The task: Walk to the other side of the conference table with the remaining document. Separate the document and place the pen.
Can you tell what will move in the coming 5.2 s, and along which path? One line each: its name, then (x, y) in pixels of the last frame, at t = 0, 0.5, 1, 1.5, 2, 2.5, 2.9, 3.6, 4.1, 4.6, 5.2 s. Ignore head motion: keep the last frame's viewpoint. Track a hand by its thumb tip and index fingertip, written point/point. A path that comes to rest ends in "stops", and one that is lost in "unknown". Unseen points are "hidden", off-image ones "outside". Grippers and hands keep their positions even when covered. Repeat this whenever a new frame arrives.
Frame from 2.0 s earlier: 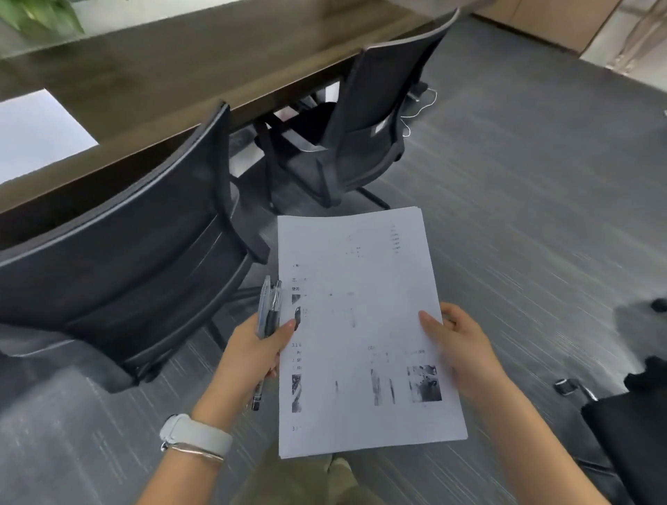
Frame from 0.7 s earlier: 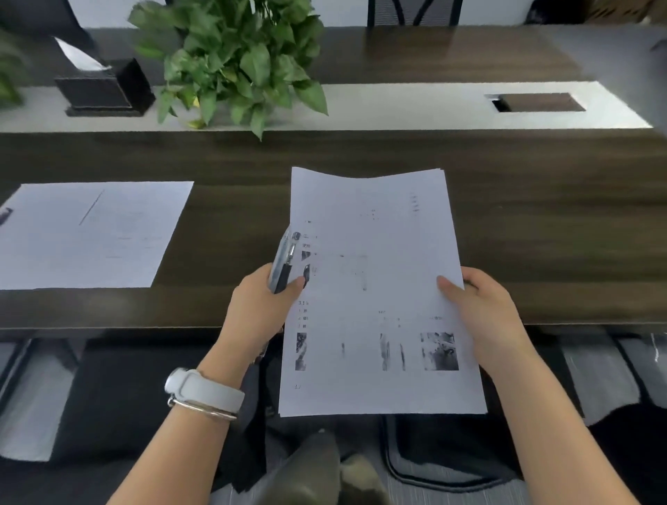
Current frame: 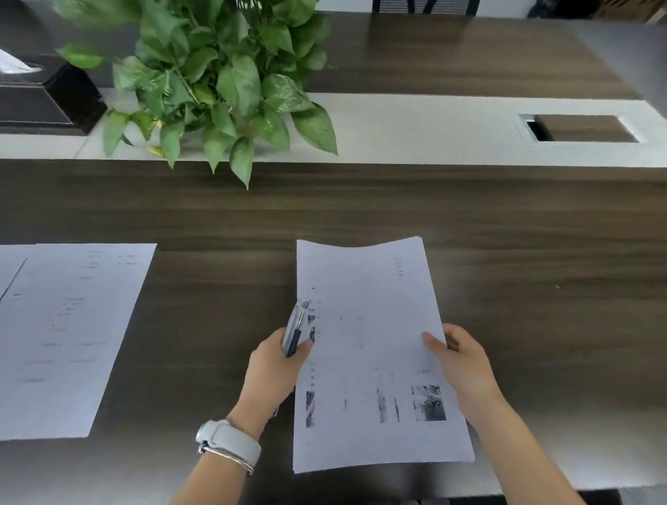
stack of printed papers: (373, 352) (371, 340) (366, 351) (371, 336) (378, 335) (380, 334) (375, 336) (355, 337) (358, 320) stops
sheet with dark pictures: (373, 352) (375, 331) (416, 326) (554, 325) (581, 308) (604, 309) stops
blank white sheet: hidden hidden (334, 333) (382, 327) (392, 327) (393, 326) (385, 329) (446, 321) (468, 315) (493, 314) (494, 315)
sheet with printed text: hidden hidden hidden hidden hidden hidden hidden (337, 306) (364, 315) stops
bunch of pens: (293, 335) (304, 319) (309, 321) (317, 322) (330, 318) (330, 319) (314, 323) (399, 307) (494, 327) (520, 322) (458, 318)
left hand: (307, 337)/(307, 343) (317, 320)/(317, 325) (323, 324)/(313, 333) (332, 326)/(323, 338) (347, 322)/(340, 331) (344, 320)/(338, 327) (334, 331)/(324, 337) (415, 312)/(395, 285) (505, 348)/(493, 292) (528, 343)/(515, 289) (476, 288)/(481, 304)
right hand: (425, 334)/(422, 329) (424, 317)/(431, 318) (470, 308)/(467, 311) (617, 295)/(606, 314) (534, 295)/(534, 274) (499, 295)/(499, 295) (434, 313)/(442, 322) (501, 307)/(495, 318) (562, 315)/(573, 299) (575, 314)/(585, 299) (467, 315)/(468, 311)

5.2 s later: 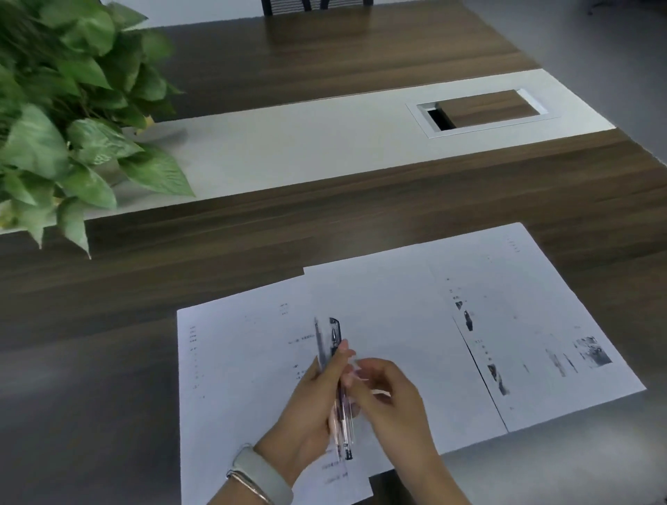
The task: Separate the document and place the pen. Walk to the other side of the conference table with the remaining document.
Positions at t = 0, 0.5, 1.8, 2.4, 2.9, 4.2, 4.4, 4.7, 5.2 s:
stack of printed papers: (255, 390) (255, 390) (262, 408) (203, 461) outside hidden hidden hidden hidden
sheet with printed text: (255, 390) (255, 390) (257, 411) (192, 469) outside hidden hidden hidden hidden
bunch of pens: (336, 383) (267, 427) (164, 405) (69, 488) outside hidden hidden hidden hidden
slim clear pen: hidden (296, 412) (366, 359) (366, 359) (366, 359) hidden hidden hidden hidden
left hand: (351, 342)/(365, 355) (280, 385)/(304, 398) (189, 407)/(182, 413) (112, 484)/(93, 502) outside unknown
right hand: (343, 378)/(346, 371) (281, 410)/(285, 424) (274, 414)/(299, 410) (248, 425)/(288, 385) outside unknown

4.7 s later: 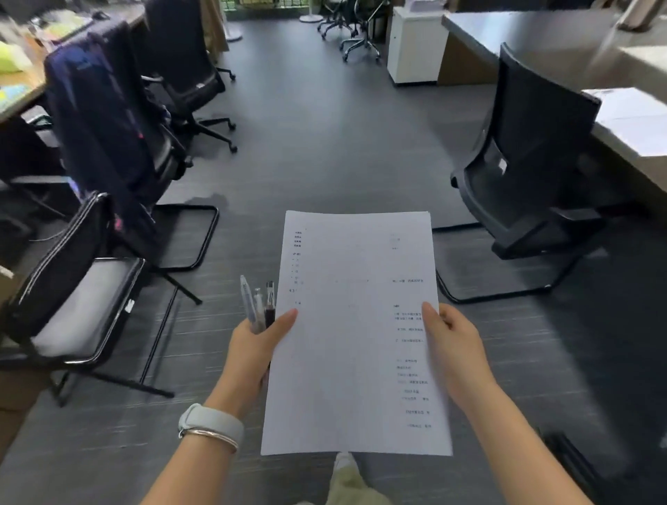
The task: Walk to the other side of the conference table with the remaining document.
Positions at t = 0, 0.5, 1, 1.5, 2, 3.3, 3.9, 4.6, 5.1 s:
stack of printed papers: (357, 328) (346, 141) (378, 65) (398, 19) outside outside outside outside outside
sheet with printed text: (357, 328) (346, 141) (378, 65) (398, 19) outside outside outside outside outside
bunch of pens: (257, 310) (292, 129) (342, 56) (369, 12) outside outside outside outside outside
left hand: (296, 313)/(297, 312) (312, 131)/(313, 135) (356, 57)/(356, 63) (380, 15)/(381, 18) outside outside outside outside outside
right hand: (425, 307)/(416, 325) (381, 127)/(377, 131) (404, 55)/(401, 59) (418, 12)/(416, 15) outside outside outside outside outside

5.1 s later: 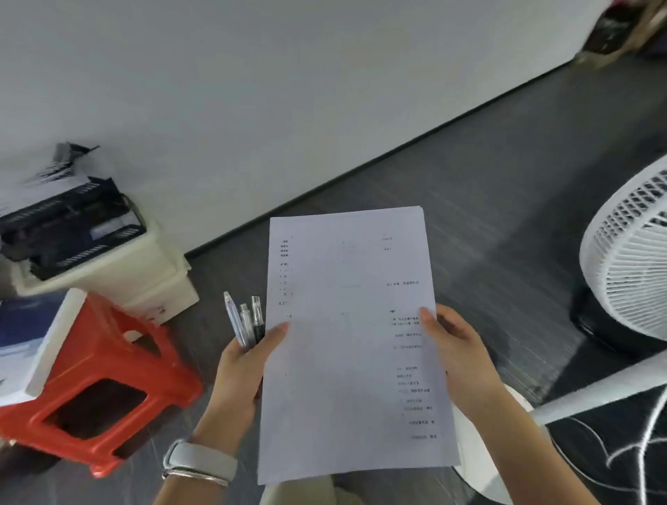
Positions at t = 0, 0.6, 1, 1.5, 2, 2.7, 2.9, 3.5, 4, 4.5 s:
stack of printed papers: (352, 339) (439, 163) (527, 135) (619, 94) outside outside outside outside outside outside
sheet with printed text: (352, 339) (439, 161) (528, 132) (620, 90) outside outside outside outside outside outside
bunch of pens: (246, 323) (393, 128) (496, 99) (595, 61) outside outside outside outside outside outside
left hand: (287, 326)/(289, 323) (410, 137)/(411, 140) (510, 107)/(509, 111) (607, 67)/(606, 72) outside outside outside outside outside outside
right hand: (423, 309)/(411, 310) (484, 149)/(479, 149) (570, 122)/(562, 126) (663, 79)/(656, 82) outside outside outside outside outside outside

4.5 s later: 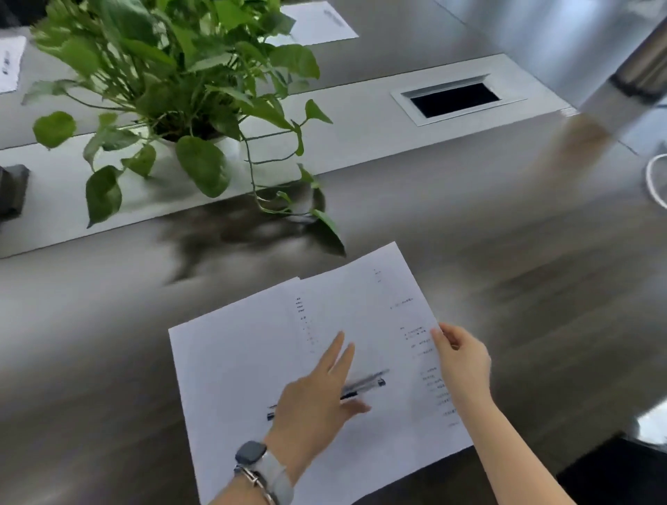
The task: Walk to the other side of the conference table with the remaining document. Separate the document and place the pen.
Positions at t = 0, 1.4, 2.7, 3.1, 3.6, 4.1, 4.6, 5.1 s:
stack of printed papers: (255, 411) (255, 411) (255, 411) (255, 411) (255, 411) (255, 411) (262, 394) (262, 408)
sheet with printed text: (377, 359) (512, 286) stops
blank white sheet: (245, 401) (245, 401) (369, 342) (400, 328) (412, 320) (421, 324) stops
bunch of pens: (352, 389) (381, 339) (368, 374) (409, 356) (422, 350) (351, 360) (180, 409) (153, 432)
black capped pen: hidden hidden hidden hidden hidden (364, 374) (380, 322) (383, 328)
left hand: (374, 396)/(356, 333) (389, 334)/(371, 300) (393, 380)/(374, 313) (427, 370)/(410, 308) (441, 363)/(425, 303) (370, 338)/(385, 344) (210, 399)/(215, 397) (184, 424)/(178, 423)
right hand: (437, 328)/(432, 325) (443, 305)/(453, 287) (428, 314)/(422, 327) (482, 294)/(497, 275) (494, 295)/(508, 276) (350, 383)/(355, 377) (379, 324)/(385, 316) (382, 340)/(393, 325)

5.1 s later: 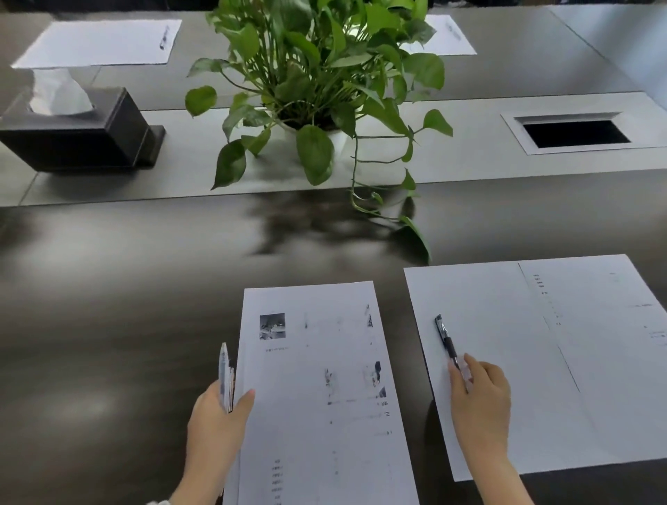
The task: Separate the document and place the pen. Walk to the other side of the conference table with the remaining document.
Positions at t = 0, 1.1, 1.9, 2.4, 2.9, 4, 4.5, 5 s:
stack of printed papers: (318, 396) (277, 460) outside hidden hidden outside outside outside
bunch of pens: (226, 385) (150, 483) hidden hidden hidden hidden outside outside
black capped pen: (453, 354) (456, 371) (456, 371) hidden hidden hidden hidden hidden
left hand: (252, 387)/(247, 384) (183, 489)/(193, 463) unknown
right hand: (452, 367)/(466, 355) (332, 469)/(325, 469) outside unknown

